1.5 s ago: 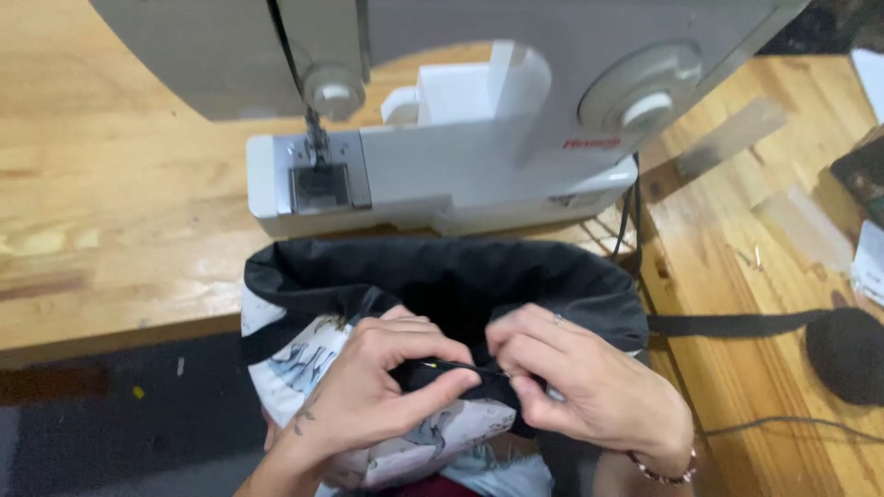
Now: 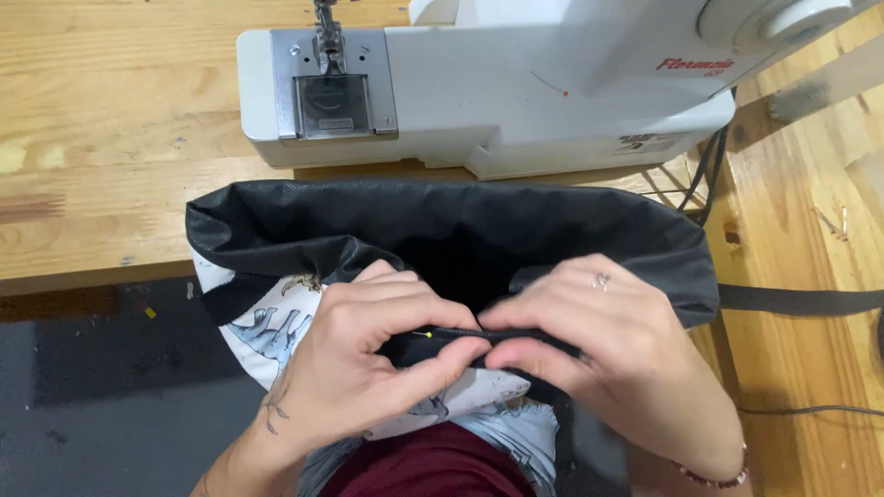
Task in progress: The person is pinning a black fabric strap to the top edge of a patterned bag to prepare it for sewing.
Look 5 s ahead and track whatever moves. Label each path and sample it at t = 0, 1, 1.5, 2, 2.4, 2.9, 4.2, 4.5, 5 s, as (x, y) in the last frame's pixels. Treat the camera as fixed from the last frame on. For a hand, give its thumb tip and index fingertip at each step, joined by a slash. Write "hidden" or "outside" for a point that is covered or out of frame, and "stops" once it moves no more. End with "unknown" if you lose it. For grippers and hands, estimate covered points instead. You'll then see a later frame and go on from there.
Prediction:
animal-print bag with black lining and strap: (442, 290) (452, 286) (452, 289) (453, 286) (450, 283) (453, 286) (465, 284) (455, 288) (442, 287)
orange-headed sewing pin: (550, 83) (550, 83) (550, 83) (550, 83) (550, 83) (550, 83) (550, 83) (550, 83) (515, 206)
left hand: (482, 341)/(478, 336) (475, 345)/(486, 342) (481, 346)/(485, 340) (481, 349)/(479, 339) (475, 353)/(451, 332) (495, 359)/(423, 354) (487, 353)/(411, 373) (483, 343)/(407, 362) (461, 322)/(390, 349)
right hand: (482, 364)/(490, 325) (514, 351)/(505, 335) (514, 349)/(508, 331) (514, 346)/(510, 330) (516, 336)/(514, 323) (507, 345)/(512, 333) (502, 346)/(502, 333) (555, 132)/(568, 123) (587, 88)/(579, 74)

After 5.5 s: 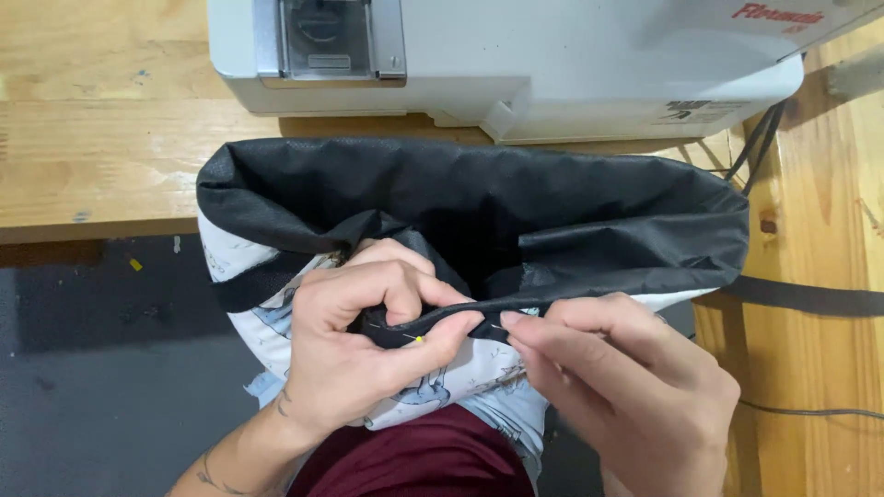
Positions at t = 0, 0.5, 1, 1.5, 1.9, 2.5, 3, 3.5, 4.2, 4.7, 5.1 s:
animal-print bag with black lining and strap: (456, 262) (456, 263) (457, 258) (461, 261) (477, 261) (493, 262) (508, 263) (508, 275) (518, 364) (455, 398) (449, 466)
orange-headed sewing pin: (497, 327) (504, 316) (499, 309) (509, 322) (516, 332) (533, 344) (540, 359) (551, 358) (482, 397) (423, 432) hidden
left hand: (477, 316)/(391, 341) (486, 315)/(398, 343) (484, 310)/(396, 339) (492, 321)/(406, 345) (471, 342)/(407, 336) (491, 342)/(445, 327) (519, 363)/(445, 318) (511, 361)/(441, 339) outside/(482, 461) (372, 430)/(352, 391) outside
right hand: (517, 328)/(520, 334) (520, 318)/(520, 329) (510, 338)/(517, 320) (506, 336)/(527, 323) (519, 352)/(536, 343) (525, 362)/(547, 350) (543, 387)/(549, 364) (566, 391)/(585, 353) (702, 463)/(689, 432) (594, 479)/(613, 427) outside

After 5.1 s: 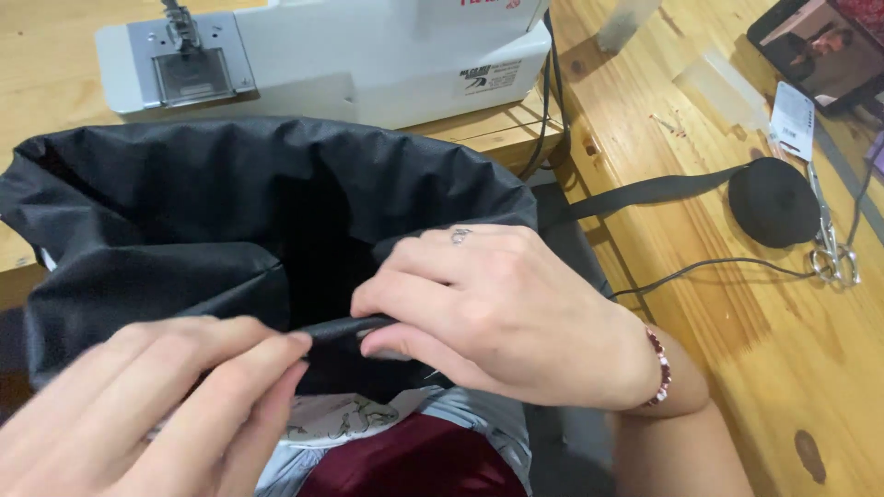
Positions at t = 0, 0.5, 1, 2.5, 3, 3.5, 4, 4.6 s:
animal-print bag with black lining and strap: (283, 269) (290, 281) (299, 273) (387, 225) (364, 224) (364, 220) (363, 211) (355, 213)
left hand: (293, 341)/(292, 336) (344, 405)/(316, 360) (356, 389)/(315, 386) (450, 299)/(454, 278) (442, 332)/(437, 285) (430, 311)/(430, 284) (452, 289)/(425, 285) (455, 291)/(415, 288)
right hand: (361, 343)/(368, 309) (391, 360)/(404, 350) (384, 374)/(440, 367) (503, 293)/(518, 288) (490, 297)/(513, 285) (482, 299)/(513, 283) (473, 327)/(502, 283) (495, 292)/(499, 294)

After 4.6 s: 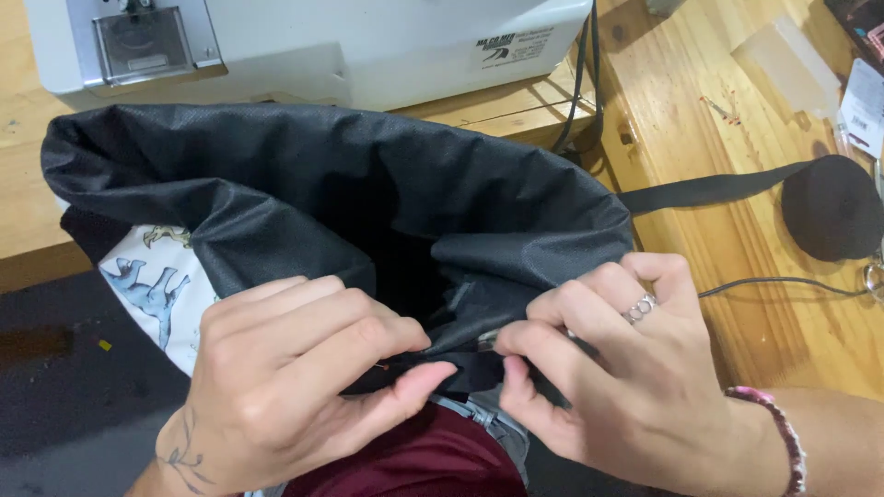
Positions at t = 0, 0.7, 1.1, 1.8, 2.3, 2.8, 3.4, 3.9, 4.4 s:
animal-print bag with black lining and strap: (338, 248) (341, 246) (338, 246) (341, 246) (360, 246) (366, 256) (348, 247) (342, 252) (338, 248)
left hand: (455, 358)/(408, 349) (461, 374)/(401, 361) (456, 371)/(399, 366) (448, 356)/(421, 363) (465, 355)/(468, 348) (478, 339)/(474, 339) (483, 400)/(421, 361) (448, 369)/(439, 363) (440, 346)/(426, 328)
right hand: (504, 338)/(508, 344) (517, 378)/(569, 373) (505, 364)/(517, 343) (497, 356)/(496, 333) (513, 366)/(501, 339) (499, 355)/(505, 323) (510, 377)/(519, 348) (511, 384)/(511, 351) (496, 371)/(504, 327)

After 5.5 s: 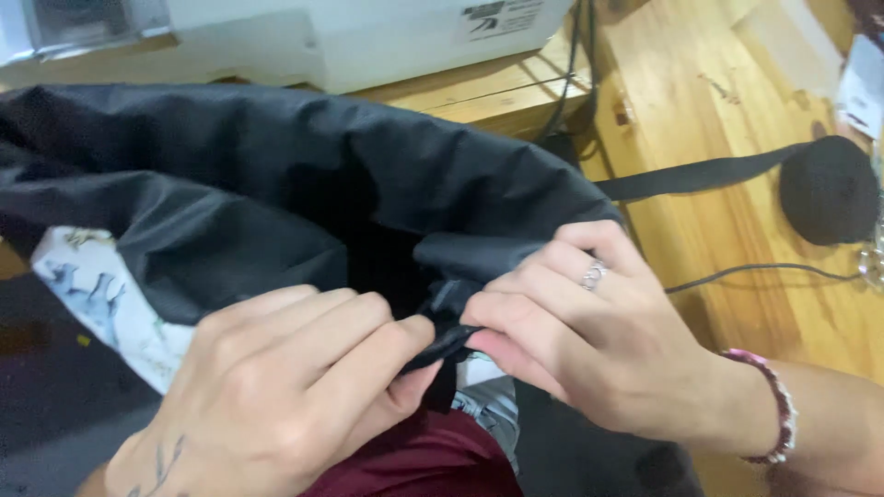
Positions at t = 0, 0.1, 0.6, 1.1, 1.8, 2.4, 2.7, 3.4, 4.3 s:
animal-print bag with black lining and strap: (311, 242) (310, 243) (372, 285) (350, 271) (336, 247) (332, 248) (325, 257) (324, 252) (316, 251)
left hand: (439, 361)/(413, 338) (426, 332)/(402, 342) (474, 462)/(433, 406) (415, 423)/(392, 359) (426, 378)/(380, 356) (413, 393)/(376, 360) (419, 409)/(378, 361) (377, 383)/(345, 358) (332, 340)/(332, 320)
right hand: (471, 325)/(478, 308) (473, 326)/(482, 310) outside (467, 351)/(469, 315) (455, 366)/(471, 321) (472, 381)/(484, 361) (446, 365)/(492, 364) (449, 361)/(480, 352) (450, 333)/(449, 309)

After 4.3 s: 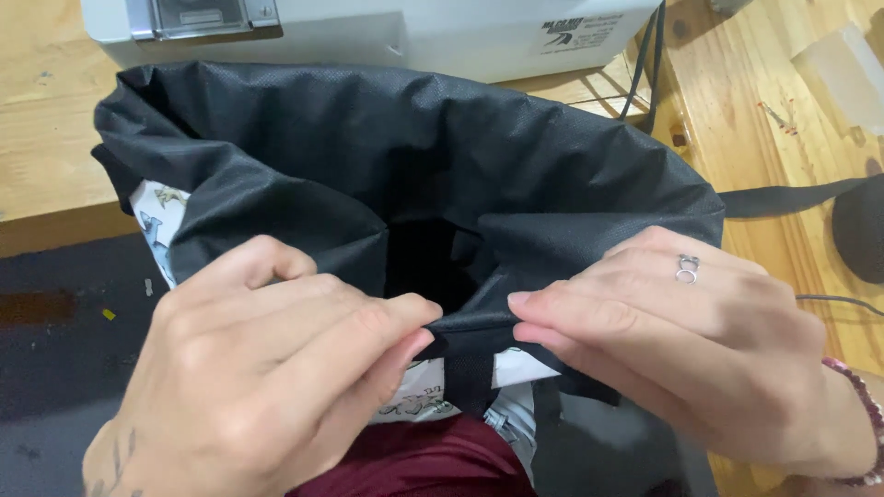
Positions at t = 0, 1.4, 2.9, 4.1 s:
orange-headed sewing pin: hidden (392, 386) (398, 346) (398, 348)
left hand: (418, 322)/(418, 304) (491, 386)/(461, 353) (506, 341)/(481, 328) (503, 352)/(482, 343)
right hand: (522, 329)/(528, 305) (547, 367)/(538, 335) (811, 95)/(809, 119) (867, 14)/(868, 3)

